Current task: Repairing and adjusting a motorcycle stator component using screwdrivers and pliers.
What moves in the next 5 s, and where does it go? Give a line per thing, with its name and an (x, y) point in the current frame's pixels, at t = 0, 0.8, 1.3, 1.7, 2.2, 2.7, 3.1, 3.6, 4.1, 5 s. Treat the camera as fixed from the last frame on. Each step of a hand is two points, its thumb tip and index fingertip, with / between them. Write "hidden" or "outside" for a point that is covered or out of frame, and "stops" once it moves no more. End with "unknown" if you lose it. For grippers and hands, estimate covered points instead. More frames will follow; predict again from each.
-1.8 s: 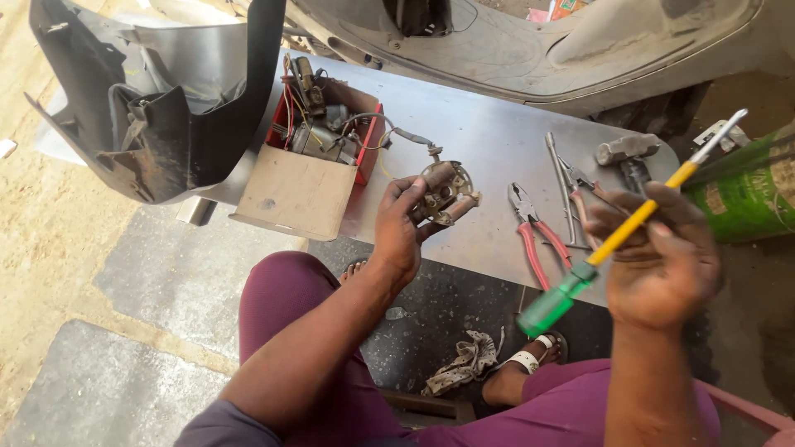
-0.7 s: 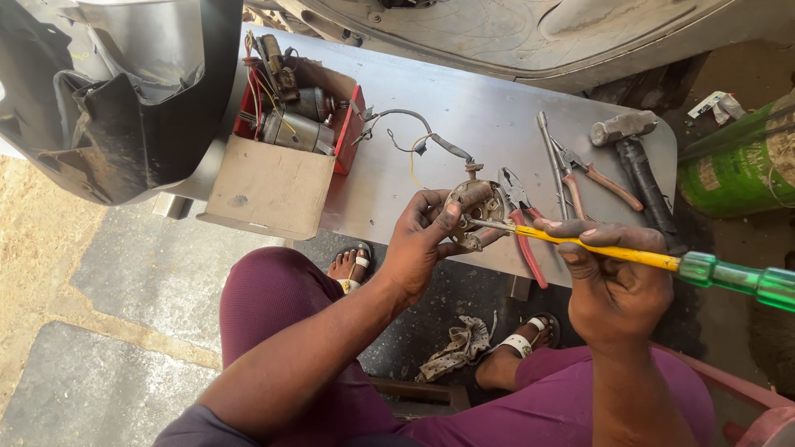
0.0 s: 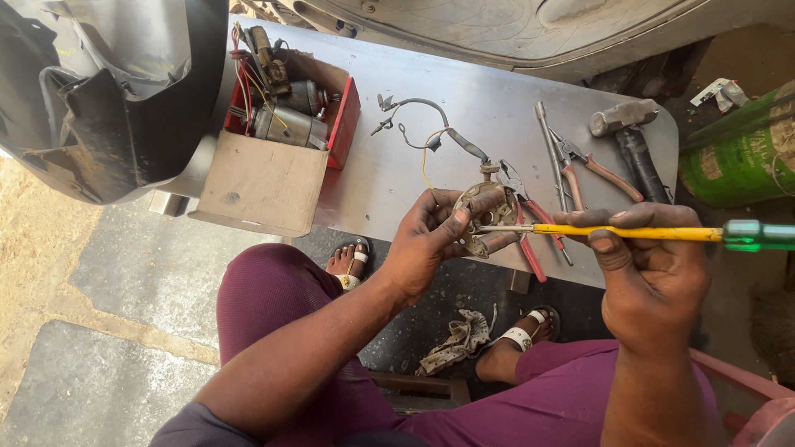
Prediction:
round stator plate with coils and grey cable: (486, 217) (469, 212) (468, 213) (476, 213) (476, 212) (476, 212) (477, 212) (479, 214) (470, 210) (437, 195)
yellow screwdriver with green handle: (652, 232) (611, 240) (611, 228) (614, 226) (612, 235) (616, 230) (616, 239) (616, 225) (602, 257) (514, 289)
left hand: (463, 211)/(468, 200) (456, 203)/(453, 200) (454, 203)/(452, 201) (460, 203)/(457, 202) (460, 205)/(458, 202) (461, 204)/(458, 203) (459, 204)/(457, 202) (459, 205)/(457, 203) (451, 201)/(451, 199) (414, 175)/(428, 172)
right hand: (598, 231)/(619, 220) (551, 233)/(606, 205) (568, 219)/(600, 179) (577, 228)/(612, 183) (561, 237)/(599, 201) (555, 225)/(603, 198) (549, 226)/(596, 201) (548, 224)/(595, 204) (609, 261)/(688, 245) (609, 386)/(607, 349)

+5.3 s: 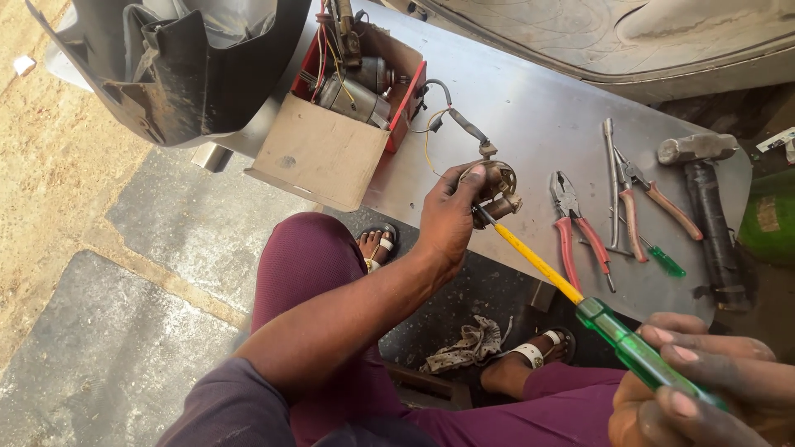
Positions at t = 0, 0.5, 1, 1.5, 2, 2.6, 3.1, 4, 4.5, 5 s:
round stator plate with coils and grey cable: (493, 191) (480, 184) (476, 155) (458, 123) (452, 120) (463, 149) (503, 183) (528, 206) (550, 268) (549, 271)
yellow screwdriver with green handle: (573, 294) (568, 286) (505, 281) (475, 279) (481, 285) (528, 280) (560, 208) (552, 235) (550, 227) (550, 227)
left hand: (478, 168)/(489, 168) (464, 163)/(475, 161) (453, 137)/(468, 138) (430, 119)/(446, 105) (426, 118)/(441, 105) (432, 122)/(449, 117) (467, 153)/(497, 138) (521, 173)/(532, 157) (549, 274)/(584, 228) (551, 274)/(583, 225)
right hand: (694, 363)/(689, 344) (671, 398)/(709, 389) (545, 358)/(554, 326) (502, 329)/(519, 304) (500, 327)/(513, 297) (543, 331)/(540, 312) (559, 250)/(575, 226) (553, 277)/(570, 251) (636, 254)/(620, 236) (618, 249)/(621, 239)

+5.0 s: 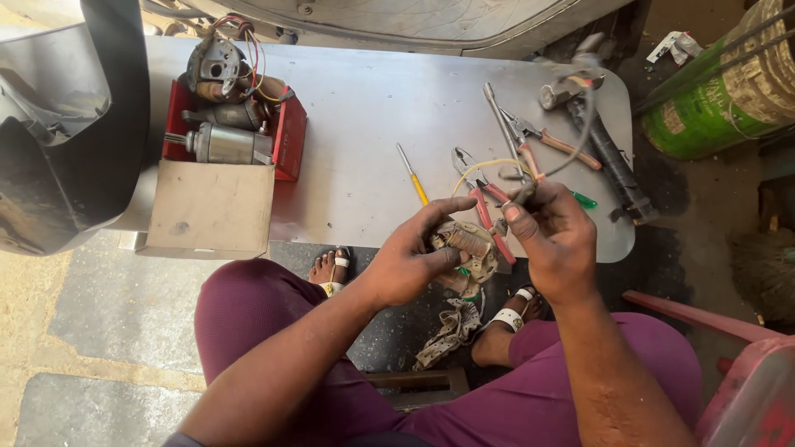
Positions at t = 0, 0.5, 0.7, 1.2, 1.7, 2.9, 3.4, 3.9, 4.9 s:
round stator plate with coils and grey cable: (465, 251) (377, 187) (357, 190) (357, 199) (339, 199) stops
yellow screwdriver with green handle: (427, 207) (427, 207) (420, 231) (445, 196) (440, 191) stops
dirty crumpled rag: (450, 330) (450, 330) (450, 330) (450, 330) (450, 330) (450, 330) (450, 330) (448, 325) (415, 303)
left hand: (456, 258)/(473, 198) (384, 187)/(373, 146) (369, 193)/(359, 137) (380, 195)/(365, 152) (389, 184)/(361, 152) outside/(263, 371) (357, 336)/(365, 294) (397, 316)/(391, 285) (402, 331)/(396, 262)
right hand: (510, 213)/(514, 201) (471, 243)/(480, 215) (446, 286)/(451, 234) (471, 243)/(483, 193) (468, 236)/(480, 195) (614, 254)/(613, 236) (554, 304)/(559, 294) (440, 300)/(449, 288) (447, 322)/(443, 309)

